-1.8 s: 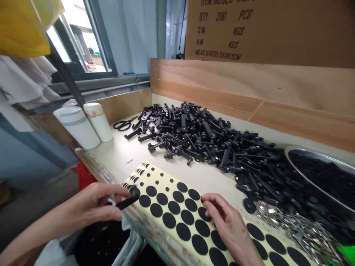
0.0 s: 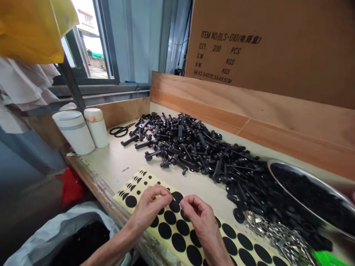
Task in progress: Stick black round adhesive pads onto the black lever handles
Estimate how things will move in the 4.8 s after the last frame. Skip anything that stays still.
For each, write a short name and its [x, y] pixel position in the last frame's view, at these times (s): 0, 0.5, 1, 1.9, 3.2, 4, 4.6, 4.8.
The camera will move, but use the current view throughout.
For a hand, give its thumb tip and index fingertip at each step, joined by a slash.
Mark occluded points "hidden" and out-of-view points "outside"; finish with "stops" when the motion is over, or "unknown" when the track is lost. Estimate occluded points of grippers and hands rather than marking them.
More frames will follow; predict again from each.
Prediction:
black lever handle: [153, 154] [153, 154] [151, 150] [201, 186] stops
black round adhesive pad: [176, 197] [197, 202] [218, 191] [209, 196] [207, 197] stops
left hand: [172, 195]/[171, 205] [194, 198]/[193, 207] [157, 154]/[155, 151] [207, 185]/[209, 186] stops
right hand: [182, 199]/[183, 207] [203, 203]/[203, 211] [228, 199]/[222, 200] [218, 196]/[214, 207] stops

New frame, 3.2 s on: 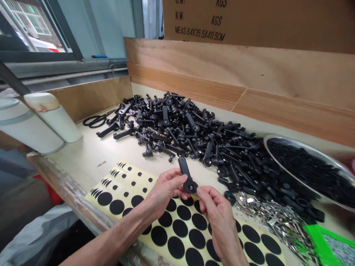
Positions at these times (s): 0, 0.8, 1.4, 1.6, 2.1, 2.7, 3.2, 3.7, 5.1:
left hand: [189, 175]/[192, 175] [189, 175]/[192, 176] [189, 174]/[192, 179] [189, 175]/[193, 177] [195, 185]/[194, 177] [194, 181]/[192, 176] [195, 181]/[192, 175] [199, 186]/[195, 177] [196, 182]/[195, 177]
right hand: [198, 186]/[198, 199] [199, 185]/[197, 198] [199, 185]/[198, 198] [199, 186]/[199, 199] [208, 190]/[198, 192] [210, 192]/[199, 195] [206, 192]/[199, 192] [209, 193]/[201, 193] [210, 186]/[202, 192]

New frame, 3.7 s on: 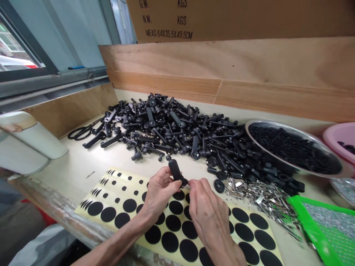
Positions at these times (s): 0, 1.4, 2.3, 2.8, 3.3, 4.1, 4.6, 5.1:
black lever handle: [176, 173] [175, 171] [163, 170] [153, 172] hidden hidden hidden hidden
black round adhesive pad: [183, 183] [182, 182] [170, 179] [163, 181] hidden hidden hidden hidden
black round adhesive pad: [108, 214] [108, 214] [108, 214] [108, 214] [108, 214] [108, 214] [108, 216] [99, 222]
left hand: [184, 180]/[180, 171] [180, 176]/[180, 171] [169, 169]/[169, 173] [160, 170]/[159, 171] [33, 251]/[37, 235] [103, 240]/[108, 222] [102, 242]/[107, 221] [88, 222]/[86, 232]
right hand: [195, 185]/[189, 187] [195, 177]/[190, 185] [183, 194]/[176, 175] [173, 204]/[157, 192] [152, 207]/[137, 198] [115, 217]/[114, 223] [114, 218]/[113, 225] [102, 219]/[105, 226]

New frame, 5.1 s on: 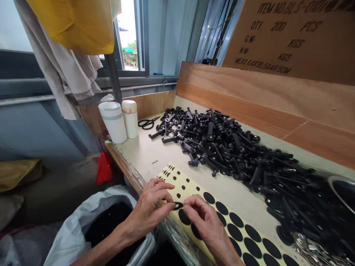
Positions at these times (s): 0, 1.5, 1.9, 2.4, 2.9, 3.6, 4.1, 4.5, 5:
black lever handle: [191, 157] [224, 190] [215, 186] [216, 188] [217, 188] [216, 188] [217, 188] [215, 187] [215, 192]
black round adhesive pad: [177, 205] [250, 207] [247, 195] [236, 198] [233, 199] [233, 199] [235, 200] [236, 202] [236, 203]
left hand: [172, 202]/[171, 209] [241, 196]/[243, 195] [229, 187]/[232, 189] [232, 187]/[233, 189] [232, 188]/[234, 189] [231, 187]/[234, 188] [237, 193]/[237, 188] [239, 198]/[236, 187] [240, 203]/[238, 189]
right hand: [185, 205]/[183, 211] [242, 206]/[255, 190] [261, 202]/[255, 212] [246, 202]/[242, 210] [243, 202]/[239, 211] [242, 200]/[238, 212] [244, 201]/[238, 211] [243, 203]/[238, 211] [244, 205]/[243, 213]

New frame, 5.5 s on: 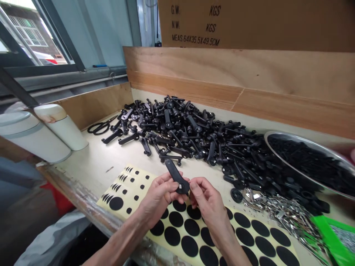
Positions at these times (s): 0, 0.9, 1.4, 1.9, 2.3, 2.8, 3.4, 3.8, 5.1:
black lever handle: [170, 157] [170, 157] [170, 157] [170, 157] [170, 157] [170, 157] [176, 158] [197, 172] [199, 173]
black round adhesive pad: [116, 203] [116, 203] [116, 203] [112, 211] [111, 215] [161, 198] [212, 181] [220, 186] [207, 184]
left hand: [179, 183]/[182, 175] [111, 216]/[119, 208] [110, 221]/[116, 208] [101, 220]/[106, 208] [97, 221]/[108, 216] [154, 203]/[154, 208] [180, 162]/[181, 162] [209, 176]/[210, 173] [209, 174]/[210, 172]
right hand: [193, 180]/[187, 187] [123, 206]/[120, 208] [122, 206]/[118, 210] [118, 215]/[113, 219] [111, 218]/[110, 222] [168, 203]/[168, 206] [221, 193]/[223, 189] [209, 190]/[224, 170] [217, 184]/[216, 192]

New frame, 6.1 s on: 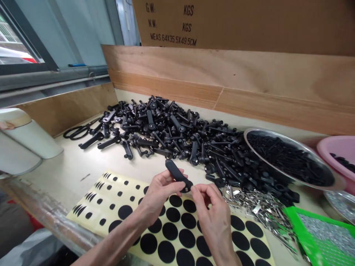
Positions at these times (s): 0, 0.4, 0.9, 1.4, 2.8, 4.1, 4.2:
black lever handle: [177, 174] [180, 180] [178, 180] [32, 255] hidden hidden hidden
black round adhesive pad: [186, 186] [189, 188] [187, 192] [39, 245] hidden hidden hidden
black round adhesive pad: [125, 212] [125, 212] [125, 212] [125, 212] [120, 221] [180, 185] [182, 183]
black lever handle: hidden hidden hidden hidden hidden [149, 156] [150, 163]
left hand: [186, 182]/[186, 172] [189, 187]/[186, 176] [186, 184]/[183, 176] outside/[40, 253] [110, 229]/[115, 216] [146, 154]/[150, 156] [147, 161]/[150, 162]
right hand: [196, 187]/[193, 196] [201, 194]/[196, 194] [196, 185]/[189, 188] [165, 204]/[160, 205] [126, 221]/[126, 229] unknown

